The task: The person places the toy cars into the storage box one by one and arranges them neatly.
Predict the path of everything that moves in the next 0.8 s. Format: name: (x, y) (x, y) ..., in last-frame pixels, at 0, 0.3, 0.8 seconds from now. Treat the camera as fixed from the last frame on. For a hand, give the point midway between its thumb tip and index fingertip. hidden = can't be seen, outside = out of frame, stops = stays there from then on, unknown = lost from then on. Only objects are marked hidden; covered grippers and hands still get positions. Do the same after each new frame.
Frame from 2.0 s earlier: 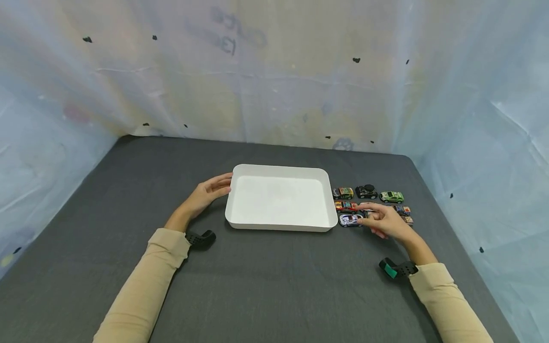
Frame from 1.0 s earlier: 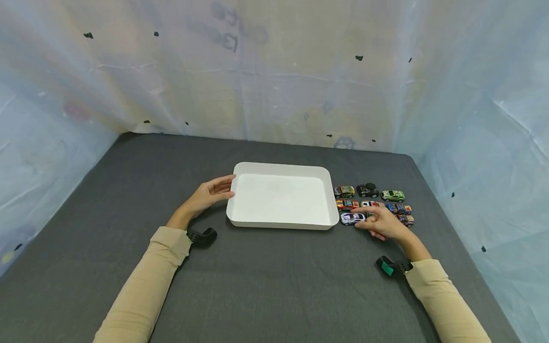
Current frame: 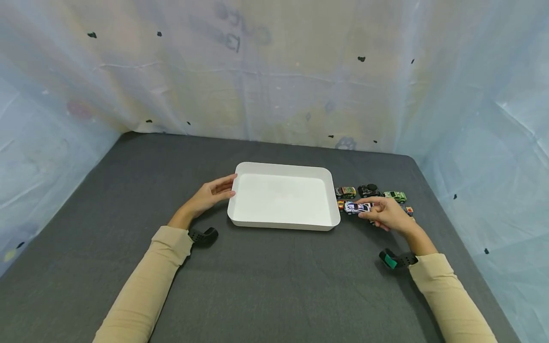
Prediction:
white and purple toy car: (358, 208) (350, 205) (330, 203)
right hand: (354, 210) (348, 207) (329, 205)

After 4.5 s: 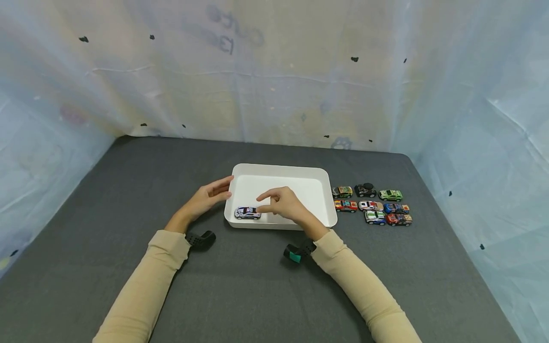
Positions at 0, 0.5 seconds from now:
right hand: (252, 206) (279, 202)

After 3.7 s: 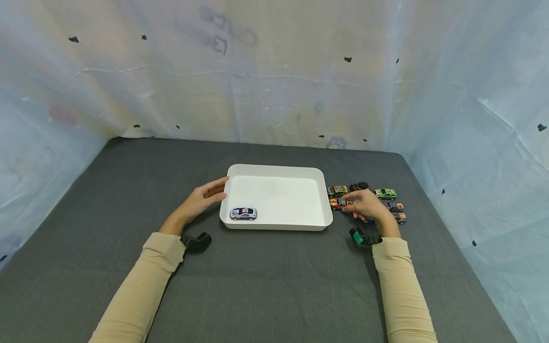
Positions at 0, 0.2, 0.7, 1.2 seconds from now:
red and orange toy car: (341, 204) (342, 203) (342, 195) (338, 192)
right hand: (339, 205) (339, 204) (340, 197) (336, 194)

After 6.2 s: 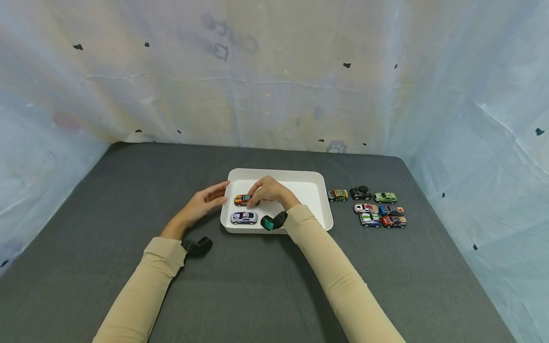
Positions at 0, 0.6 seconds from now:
right hand: (243, 201) (247, 191)

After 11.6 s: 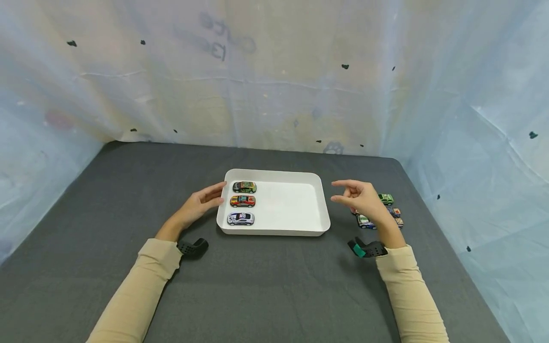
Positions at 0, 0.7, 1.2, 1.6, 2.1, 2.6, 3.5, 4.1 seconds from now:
right hand: (329, 192) (362, 207) (370, 216) (369, 220) (368, 221) (368, 222) (365, 222) (360, 215)

